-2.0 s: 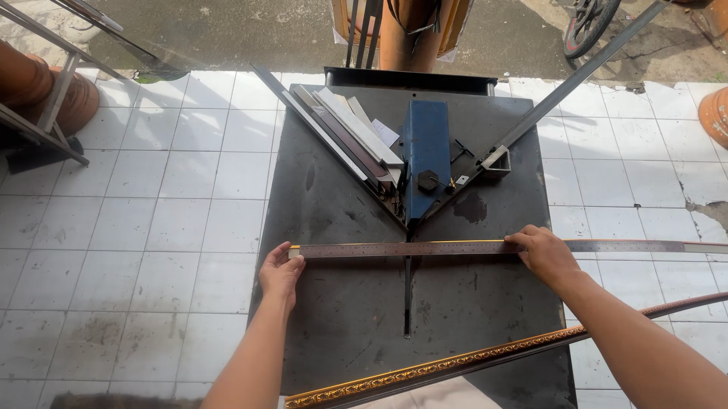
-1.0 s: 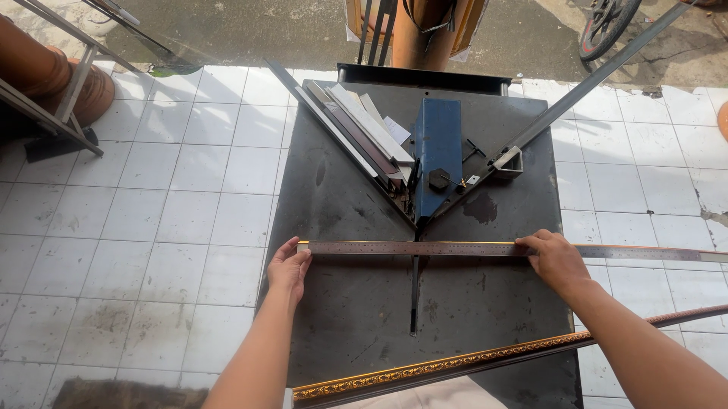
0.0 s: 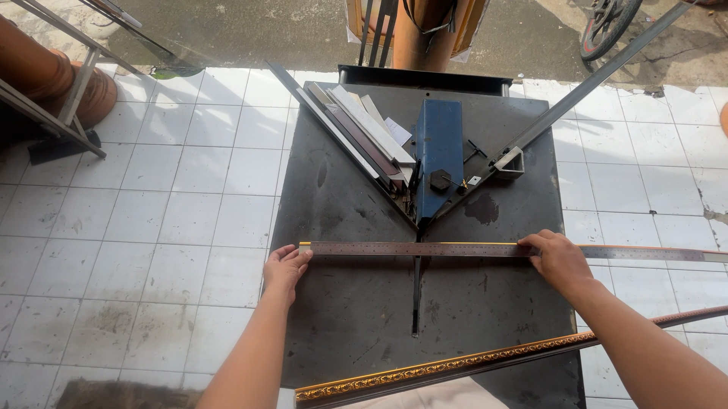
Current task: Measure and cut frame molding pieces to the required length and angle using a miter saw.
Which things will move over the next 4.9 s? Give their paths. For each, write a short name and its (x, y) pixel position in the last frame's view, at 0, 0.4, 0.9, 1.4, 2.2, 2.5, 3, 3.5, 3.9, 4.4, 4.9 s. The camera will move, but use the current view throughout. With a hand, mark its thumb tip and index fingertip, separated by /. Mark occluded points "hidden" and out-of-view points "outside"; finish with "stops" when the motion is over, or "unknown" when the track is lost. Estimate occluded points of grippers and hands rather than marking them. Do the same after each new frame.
steel ruler: (503, 250) (503, 250) (506, 250) (504, 248) (501, 249) (502, 249) (502, 250) (507, 279) (509, 299) stops
long gold-edged molding strip: (513, 247) (513, 246) (516, 247) (515, 245) (515, 246) (515, 245) (515, 245) (512, 250) (513, 252) (508, 253) (509, 262)
left hand: (311, 253)/(292, 248) (312, 253)/(293, 247) (312, 254)/(295, 246) (310, 252)/(298, 241) (307, 252)/(296, 241) (307, 252)/(296, 241) (306, 251)/(295, 241) (298, 250)/(287, 238) (295, 251)/(284, 240) (282, 247)/(267, 237) (284, 241)/(266, 235)
right hand: (534, 257)/(524, 243) (533, 257)/(524, 243) (529, 257)/(523, 244) (506, 257)/(499, 242) (464, 255)/(457, 241) (464, 257)/(459, 242) (464, 257)/(458, 242) (466, 284)/(457, 271) (452, 270)/(452, 261) (448, 254)/(454, 246) (459, 263)/(463, 255)

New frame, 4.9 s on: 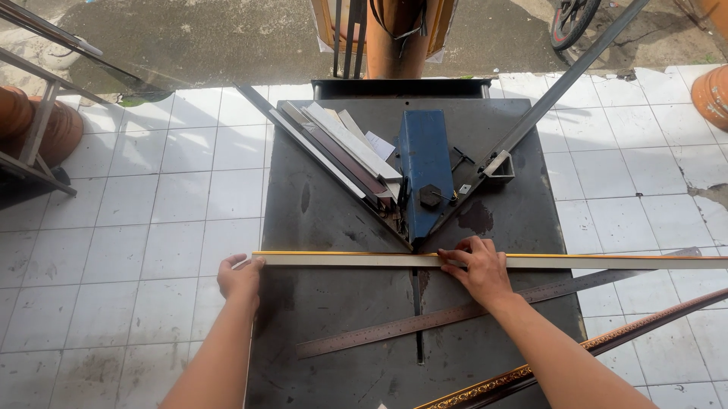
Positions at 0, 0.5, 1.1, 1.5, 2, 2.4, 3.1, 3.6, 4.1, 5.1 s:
steel ruler: (500, 304) (500, 304) (486, 311) (481, 289) (480, 278) (466, 276) (463, 277) (468, 266) stops
long gold-edged molding strip: (491, 261) (486, 254) (482, 255) (481, 254) (482, 255) (484, 255) (483, 255) (483, 254) (479, 255) (476, 258)
left hand: (262, 264)/(244, 260) (258, 262)/(248, 259) (259, 263)/(250, 260) (258, 262)/(251, 259) (257, 263)/(250, 260) (256, 263)/(250, 260) (256, 264)/(248, 261) (255, 265)/(249, 262) (254, 264)/(248, 261) (248, 269)/(247, 266)
right hand: (443, 267)/(446, 258) (463, 274)/(459, 257) (470, 316)/(472, 302) (456, 281)/(443, 267) (436, 276)/(422, 262) (437, 273)/(424, 258) (431, 282)/(424, 263) (455, 265)/(449, 263) stops

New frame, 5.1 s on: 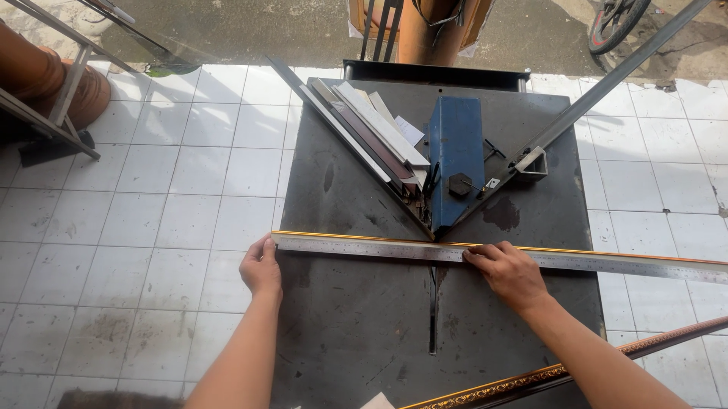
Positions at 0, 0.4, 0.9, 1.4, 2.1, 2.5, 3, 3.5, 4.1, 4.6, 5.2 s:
steel ruler: (500, 257) (500, 257) (497, 257) (497, 257) (500, 255) (502, 254) (503, 254) (502, 253) (500, 252) (500, 252) (508, 303)
left hand: (269, 240)/(268, 237) (268, 240)/(268, 236) (265, 240)/(266, 237) (263, 245)/(270, 235) (282, 232)/(273, 236) (274, 231)/(273, 237) stops
right hand: (479, 261)/(468, 258) (485, 264)/(474, 260) (481, 264)/(469, 259) (479, 261)/(467, 259) (479, 261)/(467, 256) (479, 259)/(468, 255) (479, 259)/(467, 254) (477, 259)/(466, 253) (479, 257)/(468, 252) (480, 253)/(472, 252) (487, 312)/(474, 310)

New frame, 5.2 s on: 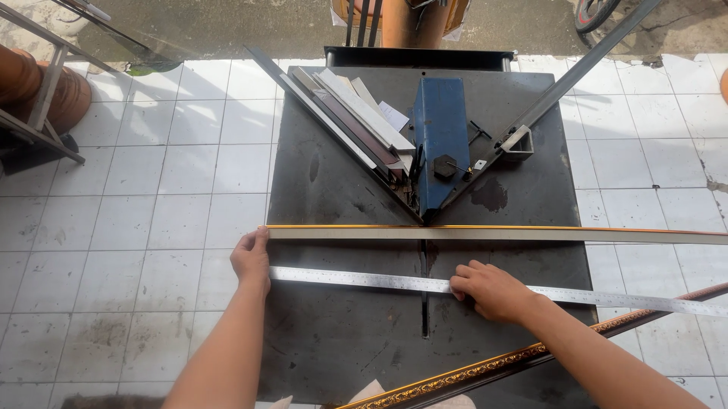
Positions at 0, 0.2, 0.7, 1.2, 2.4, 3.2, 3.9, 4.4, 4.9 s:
long gold-edged molding strip: (496, 234) (496, 233) (496, 233) (496, 232) (503, 234) (502, 227) (591, 227) (583, 230) (551, 232)
short gold-edged molding piece: hidden hidden hidden hidden hidden hidden (356, 237) (351, 250) (353, 253)
left hand: (264, 227)/(263, 232) (264, 226)/(263, 231) (265, 227)/(262, 232) (329, 227)/(321, 210) (376, 239)/(385, 235) (376, 228)/(386, 224) (382, 245)/(391, 243) (410, 250)/(408, 239) (371, 244)/(373, 237)
right hand: (479, 300)/(466, 299) (469, 308)/(464, 306) (463, 240)/(451, 235) (463, 235)/(456, 235) (469, 243)/(465, 237) (471, 234)/(464, 231) (471, 232)/(467, 227) (452, 240)/(454, 236) (492, 243)/(487, 235)

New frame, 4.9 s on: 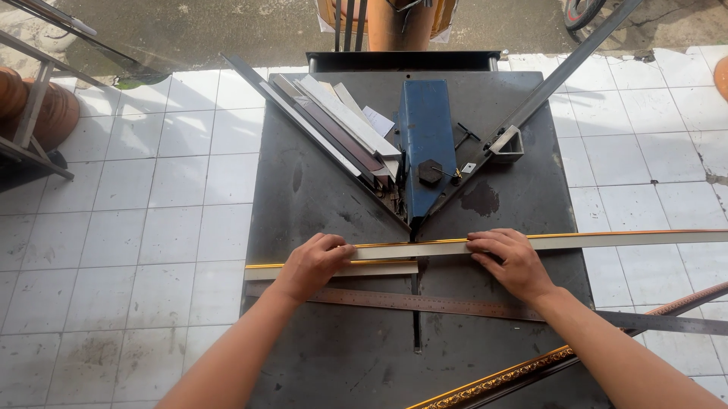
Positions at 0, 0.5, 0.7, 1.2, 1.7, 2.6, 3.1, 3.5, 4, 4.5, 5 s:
long gold-edged molding strip: (529, 242) (483, 246) (484, 245) (484, 245) (484, 246) (480, 247) stops
left hand: (350, 259)/(352, 252) (359, 276)/(365, 260) (364, 271)/(372, 259) (360, 267)/(366, 259) (360, 267)/(364, 258) stops
right hand: (472, 254)/(467, 246) (469, 252)/(464, 247) (468, 252)/(464, 248) (460, 251)/(457, 249) (459, 253)/(457, 249) (453, 258)/(457, 251) (454, 255)/(458, 250) stops

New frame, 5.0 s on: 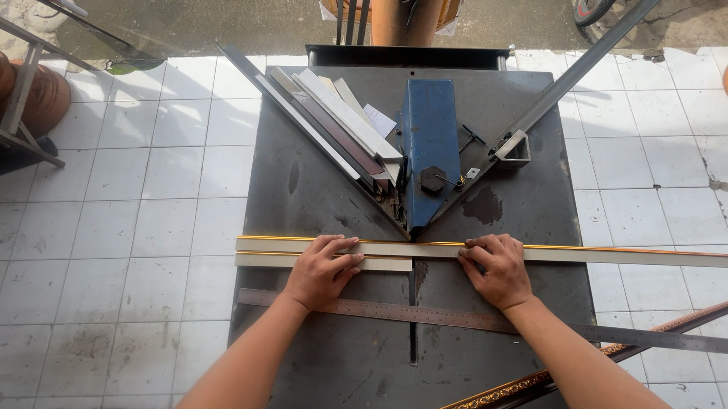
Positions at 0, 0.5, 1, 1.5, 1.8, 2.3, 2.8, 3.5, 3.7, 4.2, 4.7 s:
long gold-edged molding strip: (482, 251) (482, 215) (579, 254) (590, 263) (590, 262) (574, 263) (570, 257) (530, 256) (528, 256) (513, 258) (509, 258)
short gold-edged molding piece: (324, 261) (325, 223) (326, 260) (328, 288) (327, 300) (329, 297) (329, 297) (330, 298) (332, 300) (335, 289) (304, 295)
short gold-edged molding piece: hidden hidden (327, 243) (328, 273) (325, 285) (329, 281) (329, 281) (331, 283) (332, 285) (336, 273) (307, 280)
left hand: (359, 269)/(360, 261) (359, 231)/(359, 225) (360, 267)/(362, 260) (361, 294)/(362, 287) (361, 304)/(363, 295) (396, 277)/(397, 260) (382, 263)/(386, 257) (352, 284)/(350, 268) (359, 310)/(363, 289) (361, 297)/(368, 278) (334, 295)/(339, 286)
right hand: (461, 258)/(464, 258) (457, 223)/(462, 222) (463, 256)/(466, 255) (482, 266)/(470, 259) (477, 264)/(468, 257) (439, 270)/(441, 265) (435, 263)/(432, 255) (496, 259)/(499, 247) (495, 260)/(499, 248) (465, 262)/(470, 251) (462, 262)/(465, 251)

